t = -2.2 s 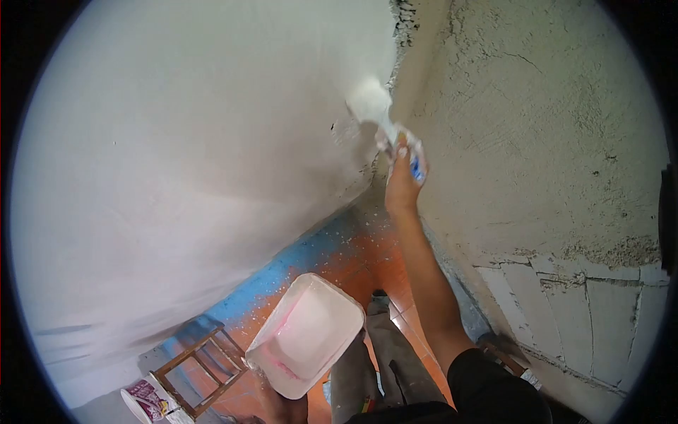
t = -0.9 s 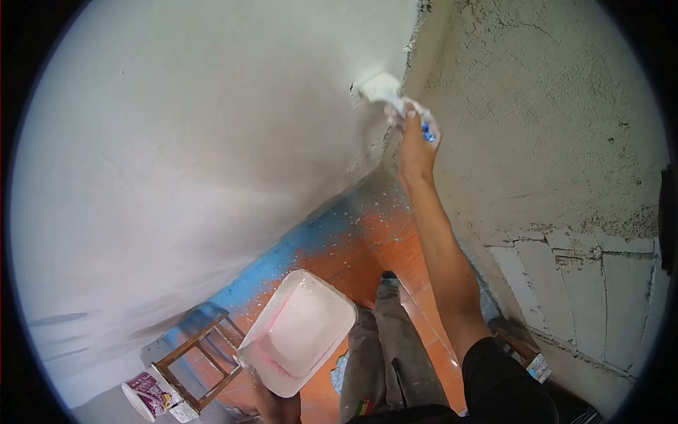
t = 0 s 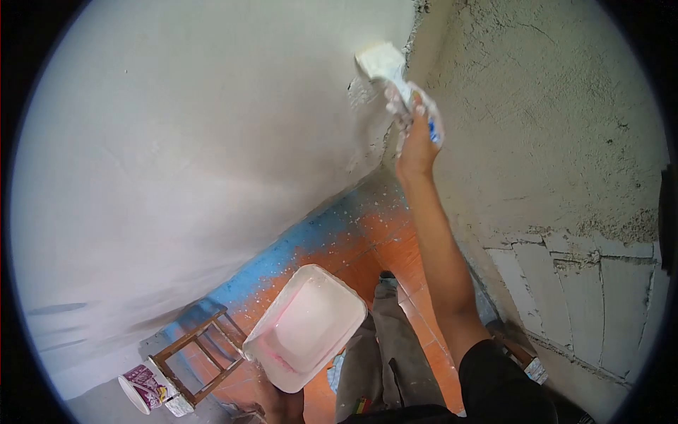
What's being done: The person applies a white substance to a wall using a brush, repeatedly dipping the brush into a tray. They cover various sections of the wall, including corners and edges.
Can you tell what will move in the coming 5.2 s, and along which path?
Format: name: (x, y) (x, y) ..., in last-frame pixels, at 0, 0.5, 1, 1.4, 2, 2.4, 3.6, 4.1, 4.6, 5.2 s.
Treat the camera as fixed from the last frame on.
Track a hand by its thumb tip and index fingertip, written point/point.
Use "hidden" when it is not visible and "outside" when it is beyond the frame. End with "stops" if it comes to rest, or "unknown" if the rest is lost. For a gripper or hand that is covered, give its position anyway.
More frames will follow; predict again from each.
white paintbrush with blue handle tip: (397, 82) (408, 149) outside outside outside (552, 368) (583, 185) (548, 189) (430, 117) outside
white-pink rectangular paint tray: (306, 328) (308, 333) (289, 412) outside outside outside (412, 356) (336, 339) (205, 285) (196, 286)
left hand: (251, 357)/(265, 330) (247, 369)/(262, 341) outside/(221, 398) outside outside outside (305, 420)/(300, 364) (223, 384)/(231, 324) (129, 287)/(157, 255) (121, 279)/(150, 254)
right hand: (417, 97)/(410, 87) (424, 156)/(417, 151) outside outside (548, 418)/(528, 404) (620, 311)/(600, 327) (600, 151)/(597, 171) (566, 138)/(568, 164) (483, 82)/(463, 107) outside

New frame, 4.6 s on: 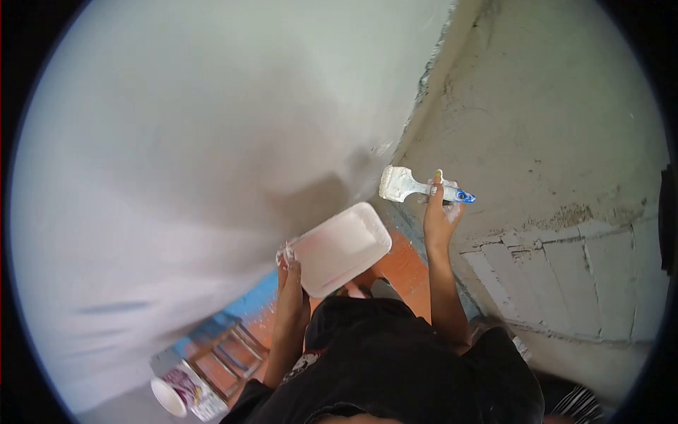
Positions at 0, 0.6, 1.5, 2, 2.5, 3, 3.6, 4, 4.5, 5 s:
white paintbrush with blue handle tip: (422, 189) (425, 97) (417, 125) outside (407, 115) outside (397, 77) outside (402, 18) (414, 65)
white-pink rectangular paint tray: (338, 249) (325, 254) (324, 257) (336, 262) (335, 270) (339, 274) (340, 273) (344, 270) (336, 260) (340, 262)
left hand: (291, 256)/(295, 242) (275, 255)/(286, 242) (280, 261)/(287, 248) (292, 272)/(299, 257) (292, 280)/(297, 267) (295, 286)/(300, 272) (299, 288)/(301, 272) (302, 283)/(304, 268) (294, 272)/(297, 259) (300, 275)/(300, 258)
right hand: (437, 178)/(431, 185) (441, 107)/(434, 103) (427, 121)/(421, 118) outside (402, 112)/(403, 113) outside (398, 77)/(407, 70) outside (396, 17)/(400, 7) (424, 77)/(417, 62)

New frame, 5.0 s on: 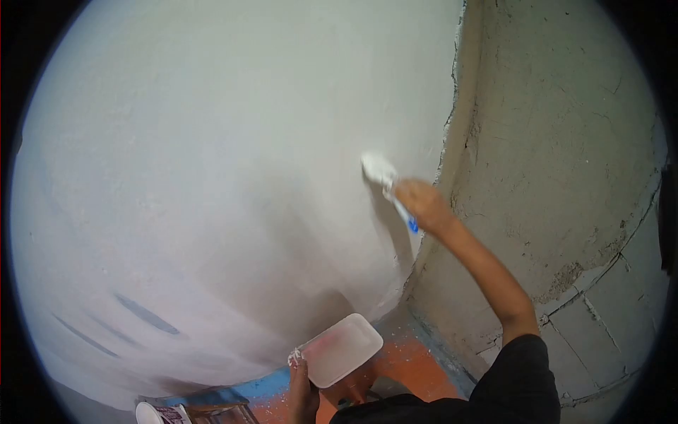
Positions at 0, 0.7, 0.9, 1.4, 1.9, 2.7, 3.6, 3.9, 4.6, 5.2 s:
white paintbrush with blue handle tip: (390, 190) (324, 157) (342, 247) (316, 165) (332, 257) (347, 261) (356, 285) (366, 322) (381, 324) (397, 312)
white-pink rectangular paint tray: (339, 350) (336, 344) (335, 345) (333, 345) (329, 346) (327, 346) (325, 346) (325, 349) (332, 354) (336, 358)
left hand: (303, 356)/(305, 345) (297, 361)/(304, 351) (299, 361)/(305, 354) (299, 363)/(302, 356) (296, 363)/(300, 356) (292, 363)/(293, 355) (290, 359)/(284, 351) (291, 360)/(287, 352) (294, 364)/(298, 352) (300, 369)/(300, 358)
right hand: (398, 198)/(391, 187) (338, 162)/(329, 155) (348, 249)/(342, 243) (326, 175)/(316, 165) (340, 261)/(332, 256) (361, 266)/(348, 260) (363, 293)/(358, 284) (366, 320)/(364, 315) (391, 316)/(389, 311) (407, 309)/(401, 304)

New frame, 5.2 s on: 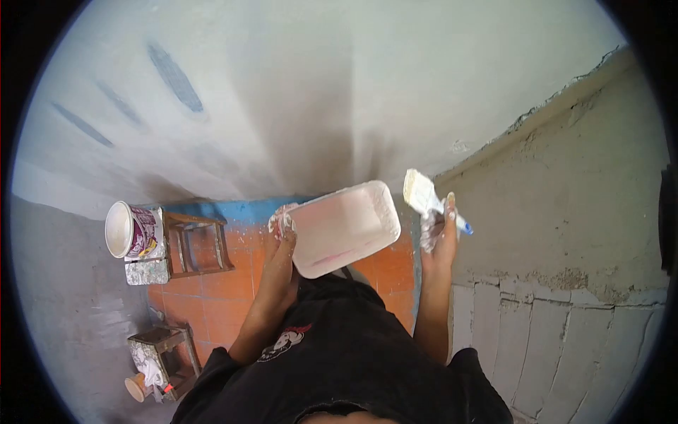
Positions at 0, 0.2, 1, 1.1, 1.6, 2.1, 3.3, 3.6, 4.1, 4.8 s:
white paintbrush with blue handle tip: (435, 204) (417, 205) (441, 127) (463, 88) (372, 108) (373, 93) (334, 49) (319, 99) (311, 94) (301, 106)
white-pink rectangular paint tray: (341, 228) (339, 224) (341, 232) (335, 229) (288, 214) (284, 205) (251, 202) (240, 204) (239, 201) (225, 203)
left hand: (289, 227)/(296, 210) (288, 230)/(294, 215) (282, 249)/(289, 231) (277, 246)/(284, 229) (233, 230)/(240, 214) (226, 216)/(240, 202) (201, 213)/(217, 200) (193, 215)/(209, 202) (191, 209)/(204, 195) (181, 216)/(195, 204)
right hand: (450, 206)/(444, 196) (425, 211)/(420, 202) (435, 121)/(431, 110) (445, 81)/(448, 64) (376, 110)/(366, 99) (377, 96)/(368, 82) (336, 52)/(328, 32) (328, 100)/(314, 87) (314, 95)/(304, 80) (307, 104)/(297, 89)

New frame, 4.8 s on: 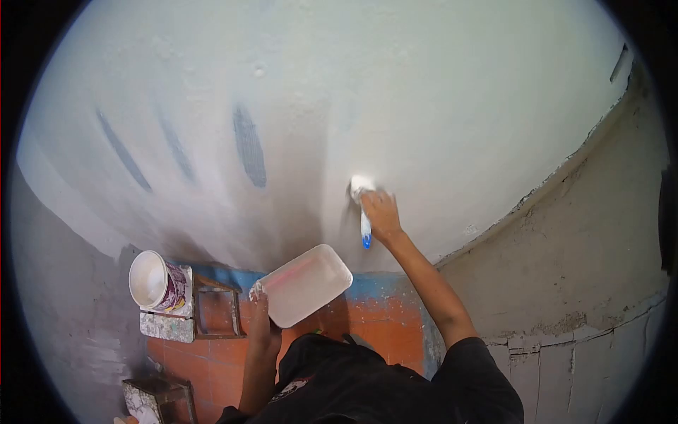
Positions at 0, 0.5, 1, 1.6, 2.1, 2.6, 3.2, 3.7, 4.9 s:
white paintbrush with blue handle tip: (364, 208) (407, 149) (405, 125) (368, 129) (340, 187) (326, 214) (306, 210) (302, 229) (304, 263)
white-pink rectangular paint tray: (304, 285) (317, 281) (313, 281) (294, 287) (288, 290) (298, 304) (270, 304) (229, 287) (238, 284)
left hand: (260, 292)/(269, 282) (272, 284)/(281, 274) (270, 284)/(277, 273) (251, 296)/(260, 285) (245, 302)/(253, 291) (253, 318)/(263, 304) (228, 314)/(239, 303) (192, 285)/(203, 276) (202, 285)/(210, 273)
right hand: (369, 207)/(363, 193) (410, 152)/(407, 132) (404, 123)/(401, 103) (370, 131)/(365, 110) (348, 184)/(337, 169) (328, 208)/(316, 197) (310, 206)/(298, 193) (288, 227)/(295, 219) (292, 257)/(298, 253)

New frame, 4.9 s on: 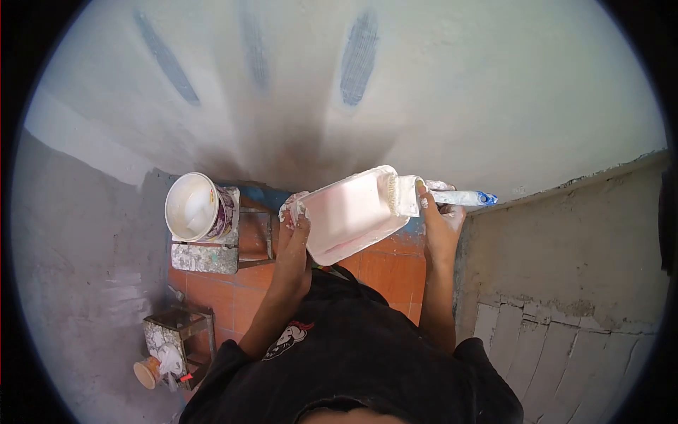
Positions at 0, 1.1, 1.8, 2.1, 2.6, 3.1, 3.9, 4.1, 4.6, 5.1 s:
white paintbrush with blue handle tip: (434, 197) (412, 161) hidden hidden hidden outside hidden hidden (193, 1) (164, 34)
white-pink rectangular paint tray: (351, 214) (304, 215) (206, 124) (198, 101) (166, 122) (171, 156) (118, 174) (118, 175) (162, 171) (156, 170)
left hand: (304, 214)/(306, 199) (257, 224)/(260, 205) (159, 139)/(173, 127) (149, 119)/(165, 107) (125, 153)/(140, 134) (126, 184)/(141, 167) (97, 187)/(104, 171) (96, 187)/(104, 171) (138, 184)/(146, 171) (134, 187)/(141, 176)
right hand: (423, 189)/(427, 186) (404, 147)/(411, 146) unknown

